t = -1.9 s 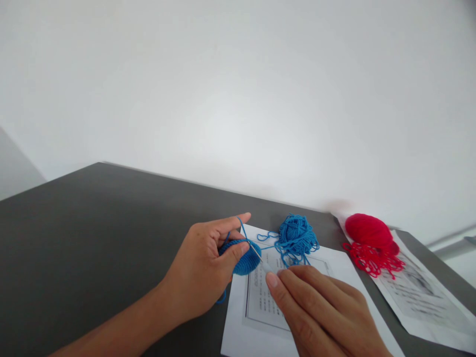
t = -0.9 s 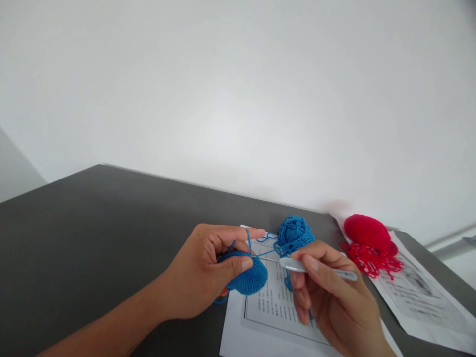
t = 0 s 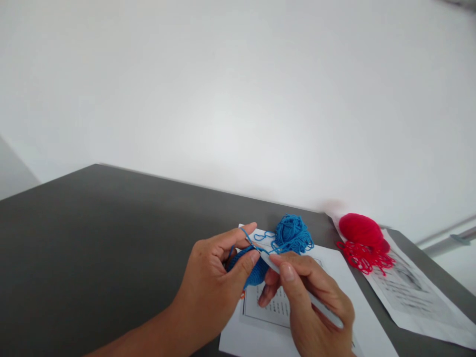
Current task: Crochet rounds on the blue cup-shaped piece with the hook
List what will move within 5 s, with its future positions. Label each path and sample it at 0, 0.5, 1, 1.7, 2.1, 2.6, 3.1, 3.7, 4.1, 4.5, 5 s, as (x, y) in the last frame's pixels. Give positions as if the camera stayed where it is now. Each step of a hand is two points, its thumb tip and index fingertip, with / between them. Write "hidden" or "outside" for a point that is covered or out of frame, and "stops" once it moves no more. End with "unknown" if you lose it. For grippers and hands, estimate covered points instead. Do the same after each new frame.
blue crocheted cup-shaped piece: (255, 272) (255, 271) (245, 278) (245, 278) (251, 273) (243, 274) (242, 271) (238, 278) (236, 285) (235, 291) (234, 301)
grey-handled crochet hook: (299, 289) (291, 302) (278, 306) (295, 307) (294, 307) (263, 268) (298, 290) (315, 284) (320, 291) (326, 300) (332, 299)
left hand: (261, 251)/(259, 230) (259, 248)/(257, 227) (268, 247)/(261, 221) (264, 248)/(261, 223) (263, 246)/(256, 219) (265, 247)/(258, 217) (263, 245)/(260, 219) (261, 255)/(261, 244) (260, 267)/(259, 260) (256, 273)/(258, 269) (255, 285)/(259, 284)
right hand: (282, 268)/(268, 261) (275, 283)/(265, 267) (268, 297)/(258, 279) (280, 300)/(273, 273) (280, 301)/(269, 272) (263, 297)/(252, 279) (284, 283)/(270, 260) (296, 288)/(285, 268) (302, 294)/(289, 272) (312, 298)/(294, 281) (310, 305)/(292, 287)

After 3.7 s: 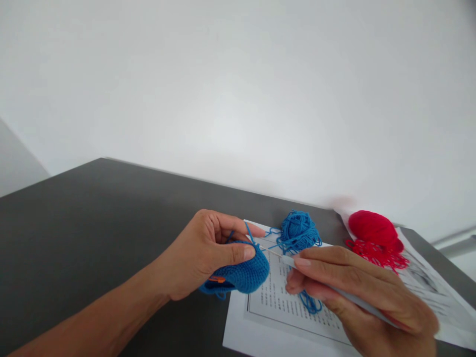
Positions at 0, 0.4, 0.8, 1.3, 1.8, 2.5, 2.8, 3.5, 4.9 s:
blue crocheted cup-shaped piece: (242, 274) (240, 281) (239, 287) (238, 297) (239, 301) (255, 286) (257, 284) (258, 293) (257, 291)
grey-handled crochet hook: (327, 284) (333, 292) (341, 301) (347, 301) (329, 277) (295, 255) (301, 256) (306, 263) (314, 269)
left hand: (267, 251)/(267, 239) (266, 263)/(265, 256) (262, 269)/(263, 265) (261, 281)/(264, 280) (266, 286)/(267, 284) (285, 273)/(271, 272) (285, 268)/(275, 269) (289, 269)/(274, 231) (264, 254)/(270, 235)
right hand: (305, 286)/(294, 265) (312, 293)/(298, 269) (323, 299)/(304, 280) (321, 305)/(303, 286) (327, 273)/(310, 264) (295, 251)/(284, 246) (303, 251)/(293, 244) (304, 263)/(293, 250) (308, 271)/(297, 261)

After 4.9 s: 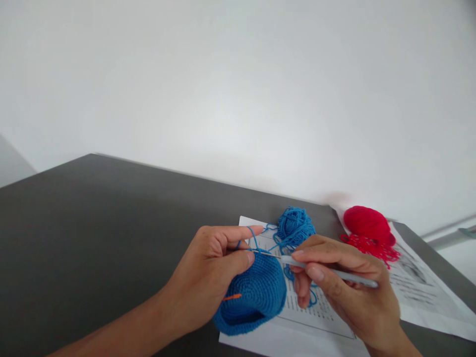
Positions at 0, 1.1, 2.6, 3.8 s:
blue crocheted cup-shaped piece: (254, 290) (261, 270) (262, 267) (283, 253)
grey-handled crochet hook: (312, 268) (266, 257) (291, 228) (316, 210)
left hand: (262, 253)/(268, 233) (255, 250)/(271, 234) (268, 234)/(260, 250) (301, 224)/(280, 236)
right hand: (306, 269)/(295, 260) (284, 279)/(267, 267) (278, 236)/(279, 224) (308, 246)/(298, 236)

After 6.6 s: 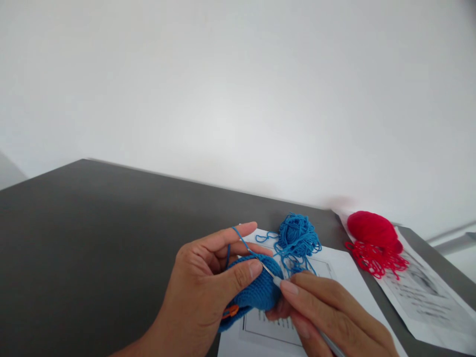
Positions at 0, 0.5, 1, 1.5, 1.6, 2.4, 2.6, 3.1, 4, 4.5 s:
blue crocheted cup-shaped piece: (257, 291) (255, 292) (252, 290) (245, 284) (245, 284) (254, 290) (256, 290) (258, 291) (246, 291) (247, 302)
grey-handled crochet hook: hidden hidden (275, 287) (276, 295) (276, 296) (306, 284) (307, 302) (305, 342) (317, 328) (323, 318)
left hand: (276, 261)/(260, 229) (272, 259)/(260, 231) (271, 271)/(259, 230) (257, 262)/(253, 277) (254, 262)/(252, 283) (267, 269)/(269, 246) (265, 264)/(270, 249) (273, 268)/(268, 239) (274, 262)/(265, 227) (276, 277)/(269, 240)

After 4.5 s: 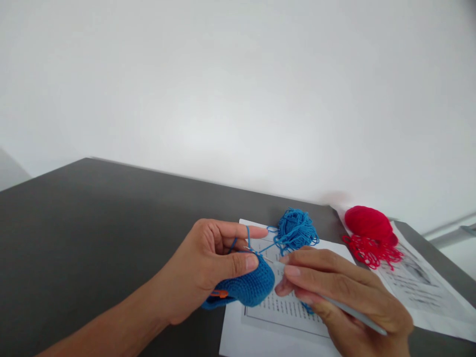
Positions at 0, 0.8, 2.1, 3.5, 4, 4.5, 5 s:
blue crocheted cup-shaped piece: (248, 284) (239, 288) (239, 301) (261, 287) (261, 301) (262, 303) (262, 296)
grey-handled crochet hook: (316, 293) (325, 299) (343, 293) (302, 255) (308, 262) (315, 270) (326, 274)
left hand: (274, 259)/(268, 230) (264, 264)/(269, 242) (267, 285)/(266, 280) (285, 262)/(276, 262) (289, 270)/(274, 241) (289, 270)/(269, 240) (284, 269)/(269, 240)
right hand: (300, 290)/(286, 273) (316, 295)/(297, 285) (333, 309)/(304, 288) (306, 250)/(296, 246) (303, 259)/(291, 251) (309, 270)/(298, 260) (316, 274)/(307, 267)

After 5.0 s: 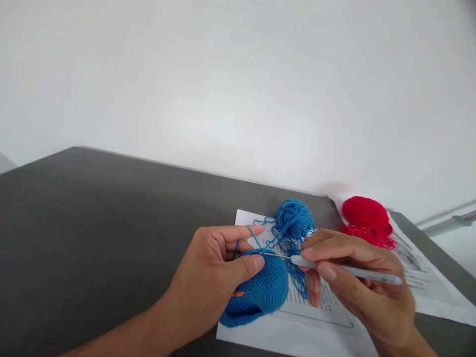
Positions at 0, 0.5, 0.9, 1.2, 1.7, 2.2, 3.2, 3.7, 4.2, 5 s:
blue crocheted cup-shaped piece: (260, 288) (261, 276) (262, 272) (260, 270) (257, 270) (250, 281) (248, 270) (254, 264) (257, 267) (242, 277)
grey-handled crochet hook: (327, 268) (330, 275) (311, 296) (311, 296) (300, 303) (283, 282) (335, 300) (297, 255) (298, 307) (333, 305)
left hand: (283, 262)/(267, 231) (267, 249)/(265, 228) (256, 251)/(270, 235) (261, 249)/(268, 223) (274, 246)/(266, 217) (283, 253)/(272, 215) (262, 253)/(270, 232) (263, 244)/(266, 218) (267, 244)/(260, 214) (271, 256)/(268, 228)
right hand: (317, 267)/(308, 260) (306, 272)/(297, 261) (291, 277)/(275, 267) (287, 275)/(276, 266) (285, 289)/(274, 271) (295, 311)/(272, 294) (328, 301)/(300, 284) (296, 245)/(283, 241) (278, 285)/(266, 264) (303, 288)/(294, 273)

